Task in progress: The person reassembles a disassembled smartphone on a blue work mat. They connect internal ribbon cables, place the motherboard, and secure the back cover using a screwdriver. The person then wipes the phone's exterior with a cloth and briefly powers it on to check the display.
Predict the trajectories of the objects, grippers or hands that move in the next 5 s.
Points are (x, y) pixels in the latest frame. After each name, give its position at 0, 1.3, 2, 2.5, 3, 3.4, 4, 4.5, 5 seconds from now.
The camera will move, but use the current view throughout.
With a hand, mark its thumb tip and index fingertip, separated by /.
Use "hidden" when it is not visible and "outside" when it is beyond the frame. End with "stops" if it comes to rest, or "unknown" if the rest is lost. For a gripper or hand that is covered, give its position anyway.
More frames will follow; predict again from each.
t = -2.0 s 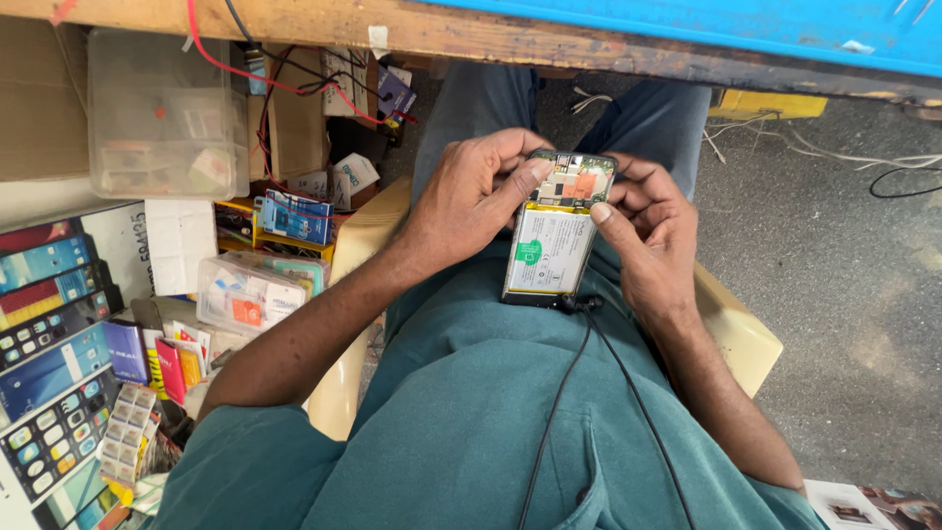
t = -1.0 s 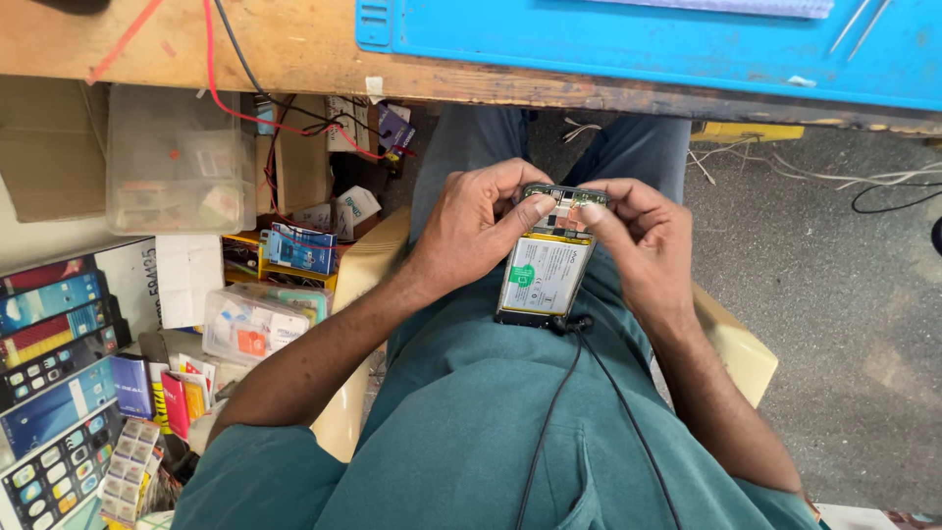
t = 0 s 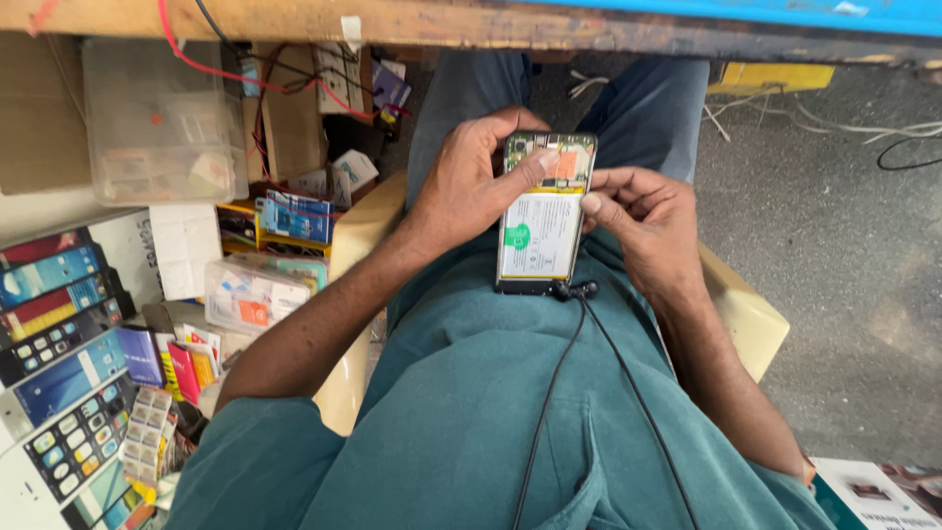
opened smartphone with exposed battery: (543, 213) (550, 222) (551, 227) (549, 229) (539, 212) outside outside outside outside
left hand: (555, 156)/(549, 152) (582, 180)/(563, 163) (582, 183)/(563, 166) (584, 182)/(567, 165) (574, 163)/(576, 133) outside outside outside outside
right hand: (587, 201)/(581, 183) (598, 192)/(590, 188) (598, 197)/(591, 193) (597, 197)/(591, 195) outside outside outside outside outside

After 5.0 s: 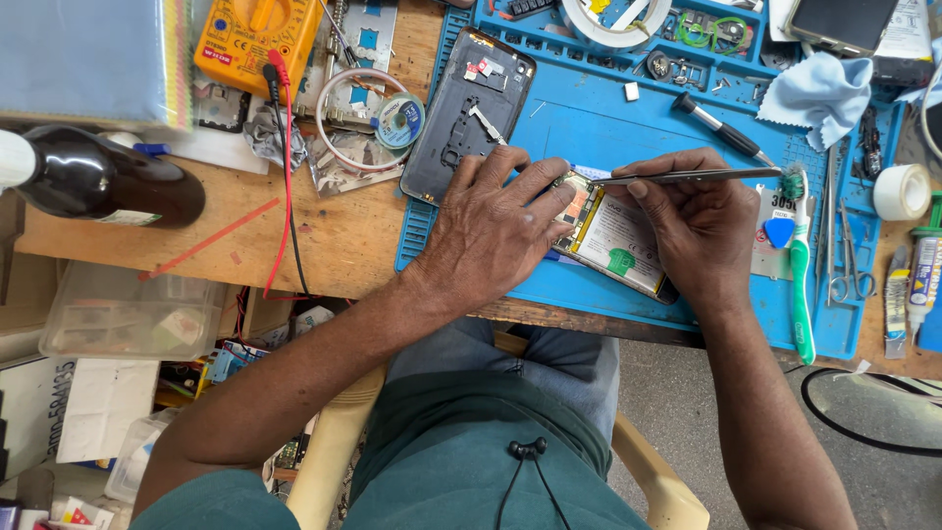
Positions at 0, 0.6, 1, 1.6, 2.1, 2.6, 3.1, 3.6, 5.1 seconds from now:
left hand: (563, 232)/(567, 191) (566, 230)/(578, 183) (561, 228)/(581, 178) (561, 230)/(579, 176) (560, 224)/(584, 178) (560, 227)/(580, 181) (559, 225)/(577, 179) (560, 226)/(572, 176) (560, 225)/(581, 174)

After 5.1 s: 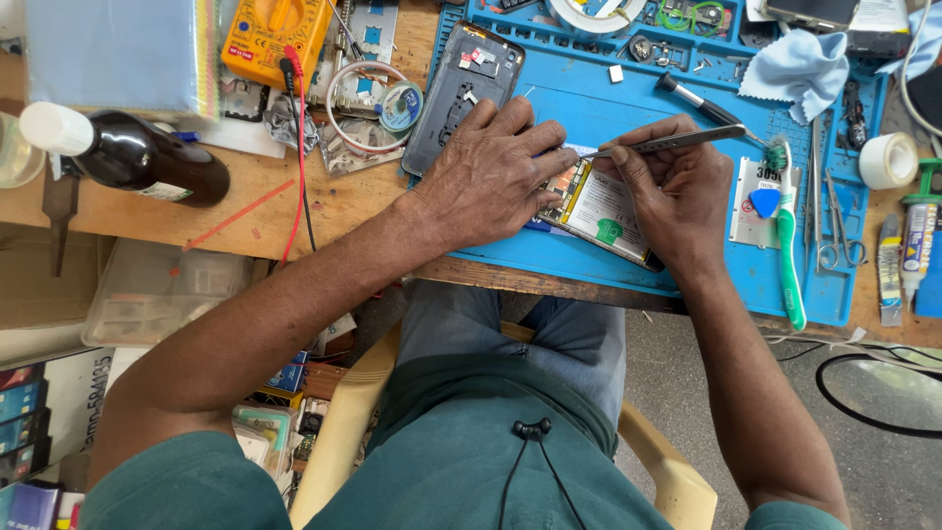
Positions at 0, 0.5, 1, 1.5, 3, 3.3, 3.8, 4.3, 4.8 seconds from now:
opened smartphone with exposed battery: (598, 205) (600, 204) (602, 205) (607, 205) (645, 205) (638, 226) (627, 256) (618, 277) (622, 233)
metal tweezers: (664, 143) (674, 145) (705, 160) (829, 192) (793, 251) stops
left hand: (553, 202)/(571, 153) (555, 195)/(568, 153) (554, 191)/(568, 151) (550, 196)/(565, 148) (604, 220)/(620, 133) (578, 229)/(608, 224) (562, 233)/(599, 232) (586, 263)/(594, 247) (596, 239)/(615, 193)
right hand: (616, 149)/(627, 143) (624, 150)/(638, 145) (652, 164)/(661, 158) (764, 214)/(784, 182) (663, 229)/(652, 208) (656, 248)/(642, 229) (645, 272)/(632, 260) (633, 291)/(620, 287) (647, 261)/(646, 231)

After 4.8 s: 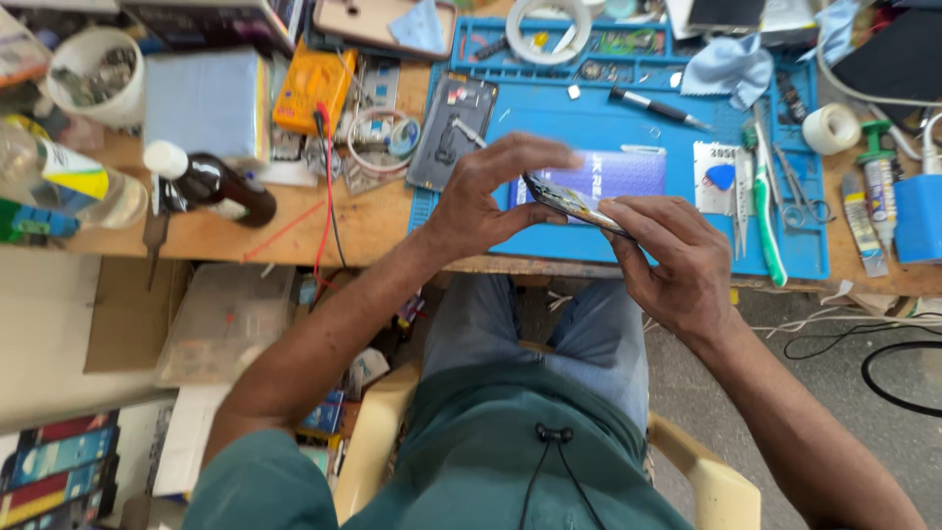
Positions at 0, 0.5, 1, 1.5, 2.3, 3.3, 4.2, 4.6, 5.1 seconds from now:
opened smartphone with exposed battery: (586, 209) (604, 179) (614, 183) stops
left hand: (560, 212)/(564, 168) (571, 173)/(566, 159) stops
right hand: (613, 232)/(602, 202) (619, 164)/(618, 153) (619, 171)/(617, 159) (619, 174)/(617, 162) stops

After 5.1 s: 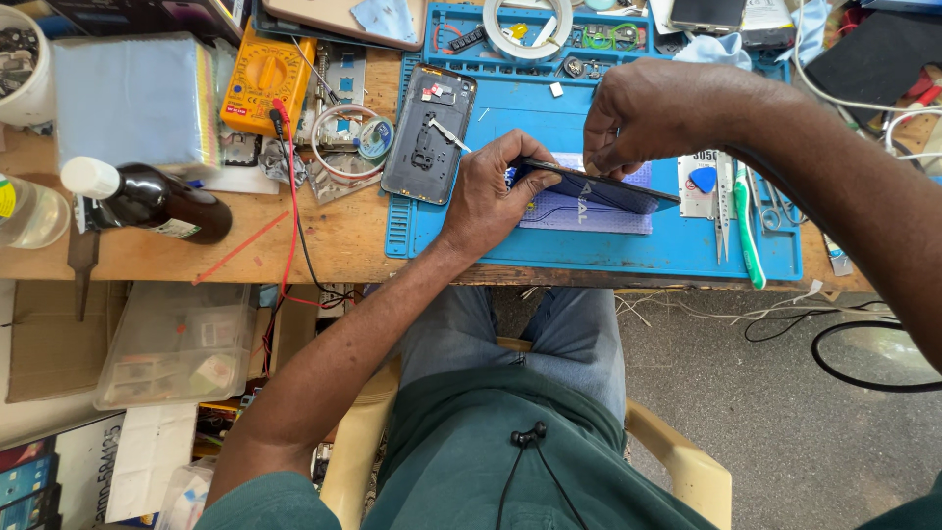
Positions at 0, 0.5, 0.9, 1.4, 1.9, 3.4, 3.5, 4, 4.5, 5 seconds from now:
opened smartphone with exposed battery: (601, 185) (600, 185) (600, 184) (588, 172) (602, 181) (578, 188) stops
black and silver precision screwdriver: (642, 109) (642, 109) (642, 109) (642, 109) (642, 109) (642, 109) (642, 109) (642, 109) (623, 104) (580, 92)
right hand: (601, 172)/(604, 168) (602, 174)/(605, 169) (604, 170)/(603, 165) (628, 181)/(625, 158) (626, 178)/(615, 159) (646, 208)/(641, 205) (723, 174)/(722, 176) (772, 174)/(776, 168) (650, 114)/(644, 103) (578, 113)/(608, 80)

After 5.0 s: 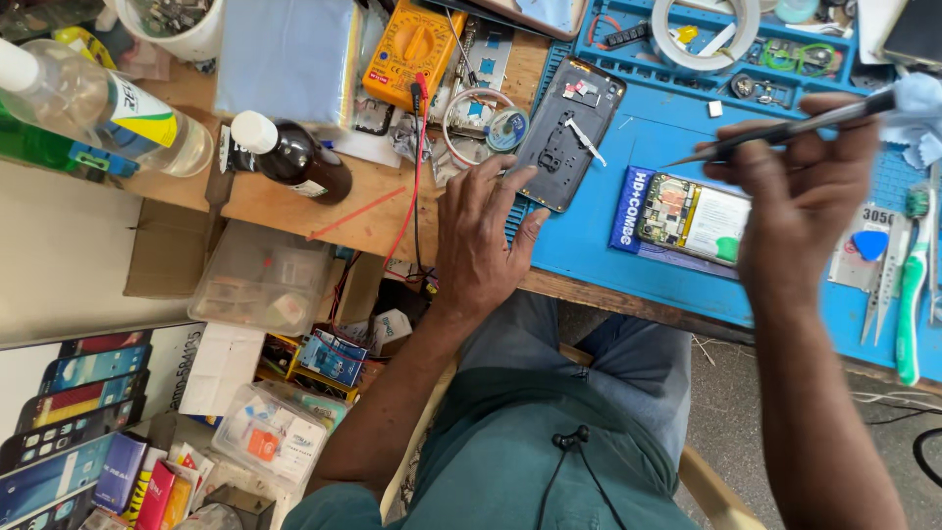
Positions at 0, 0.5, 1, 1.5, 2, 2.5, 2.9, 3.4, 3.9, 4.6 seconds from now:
black and silver precision screwdriver: (780, 130) (633, 145) (627, 145) (848, 131) (813, 147) stops
left hand: (544, 212)/(528, 166) (547, 217)/(533, 176) (548, 218)/(534, 177) (613, 263)/(629, 206) (670, 259)/(667, 208) stops
right hand: (750, 145)/(802, 114) (609, 166)/(648, 144) (608, 166)/(646, 146) (798, 144)/outside (769, 161)/(889, 117) (758, 167)/(872, 118) (755, 162)/(871, 115) (757, 168)/(871, 116) (760, 172)/(880, 122) (759, 166)/(877, 120)

